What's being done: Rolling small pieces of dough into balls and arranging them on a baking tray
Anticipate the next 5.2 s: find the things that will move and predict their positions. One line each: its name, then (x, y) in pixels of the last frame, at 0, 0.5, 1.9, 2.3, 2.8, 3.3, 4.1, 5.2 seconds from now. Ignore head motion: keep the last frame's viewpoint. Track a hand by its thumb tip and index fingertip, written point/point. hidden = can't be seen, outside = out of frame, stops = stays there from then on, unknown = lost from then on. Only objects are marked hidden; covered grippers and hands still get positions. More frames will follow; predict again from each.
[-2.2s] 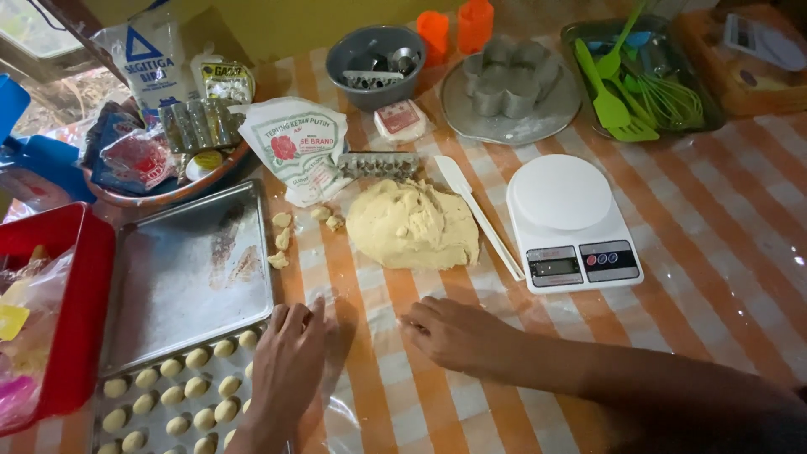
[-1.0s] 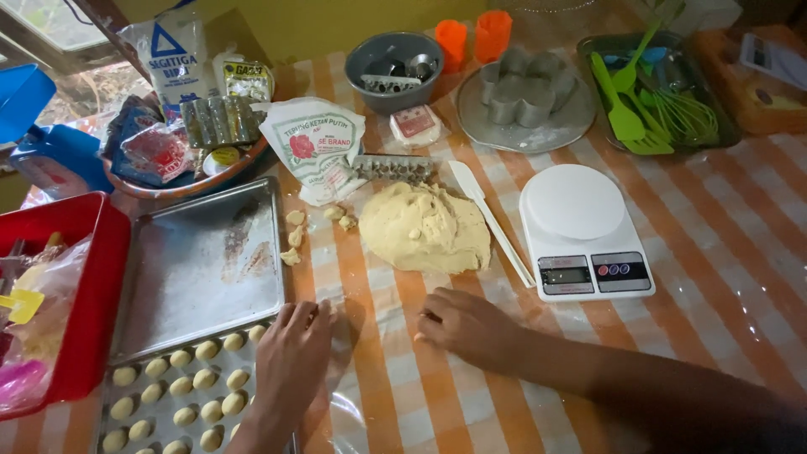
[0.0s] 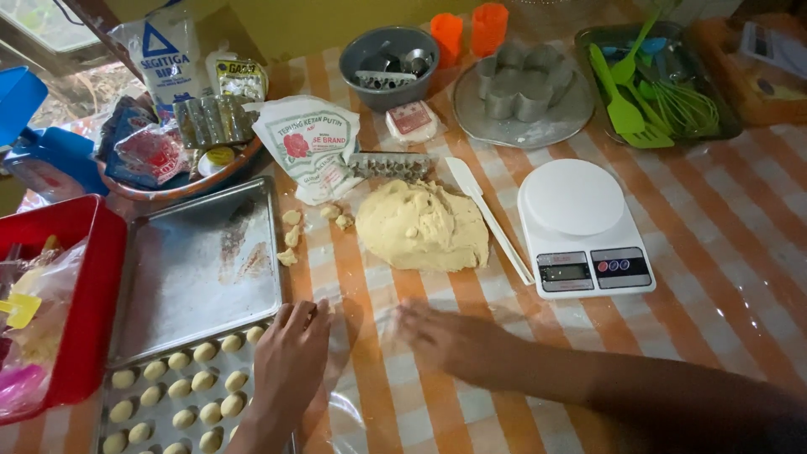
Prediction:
right hand: (447, 341)/(395, 324) (416, 358)/(400, 309) (427, 370)/(418, 316) (466, 348)/(420, 326) (419, 402)/(388, 334) (412, 366)/(408, 298) (416, 360)/(420, 298) (408, 376)/(395, 321)

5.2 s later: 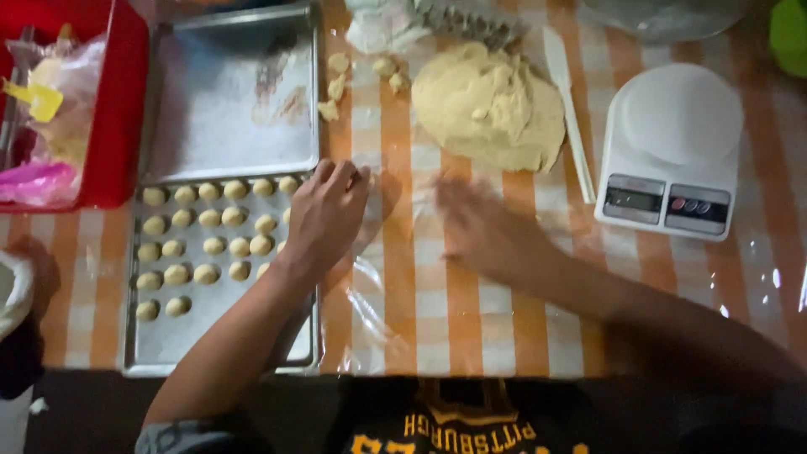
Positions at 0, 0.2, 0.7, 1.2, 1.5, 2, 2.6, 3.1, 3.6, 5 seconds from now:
right hand: (440, 261)/(439, 204) (443, 298)/(446, 228) (438, 285)/(427, 221) (438, 266)/(432, 211) (444, 263)/(442, 208) (445, 252)/(448, 194) (440, 273)/(440, 225) (454, 231)/(459, 181) (444, 238)/(447, 191) (440, 270)/(450, 214)

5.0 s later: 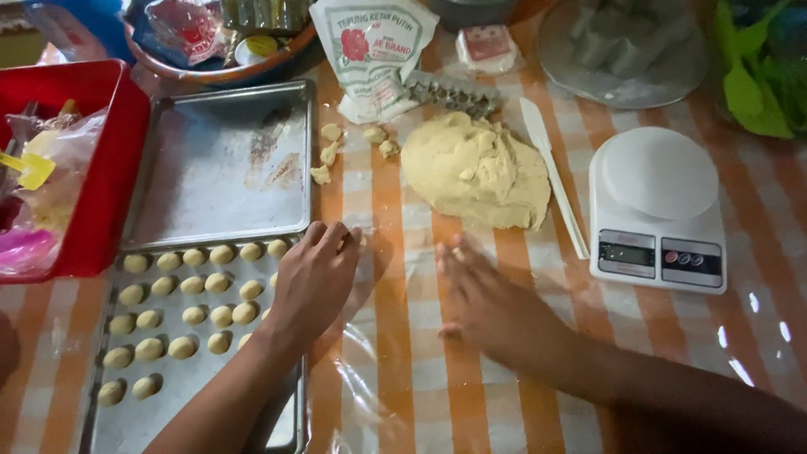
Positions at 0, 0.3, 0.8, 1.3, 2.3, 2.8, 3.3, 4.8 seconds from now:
small piece of dough: (456, 252) (454, 259) (449, 270) (443, 281) hidden hidden hidden hidden
left hand: (359, 250)/(363, 235) (350, 252)/(365, 238) (349, 255)/(359, 237) (353, 255)/(361, 238) (342, 255)/(356, 235) (347, 254)/(356, 233) (341, 244)/(356, 228) (340, 256)/(356, 238)
right hand: (437, 335)/(443, 275) (451, 307)/(464, 245) (480, 301)/(471, 304) (458, 295)/(457, 293) (464, 322)/(417, 301) (437, 322)/(412, 284) (459, 288)/(440, 273) (436, 347)/(423, 307)

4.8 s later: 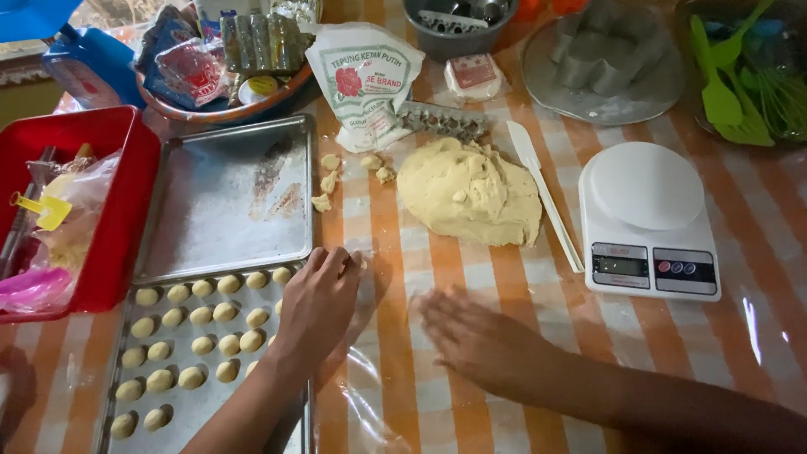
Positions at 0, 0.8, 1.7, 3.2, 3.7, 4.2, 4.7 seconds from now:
right hand: (437, 366)/(422, 326) (478, 318)/(440, 303) (427, 327)/(442, 340) (445, 344)/(435, 272) (449, 346)/(455, 268) (448, 361)/(443, 283) (439, 379)/(420, 314)

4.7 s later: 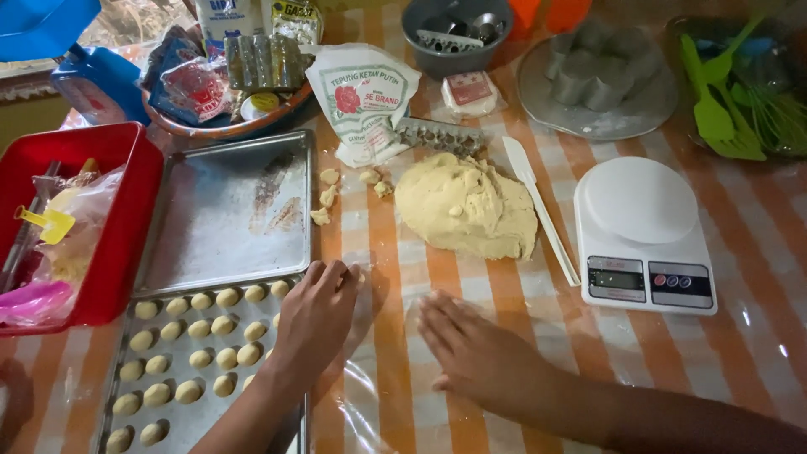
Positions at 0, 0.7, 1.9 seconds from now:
right hand: (435, 390)/(416, 325) (450, 361)/(399, 338) (466, 352)/(432, 334)

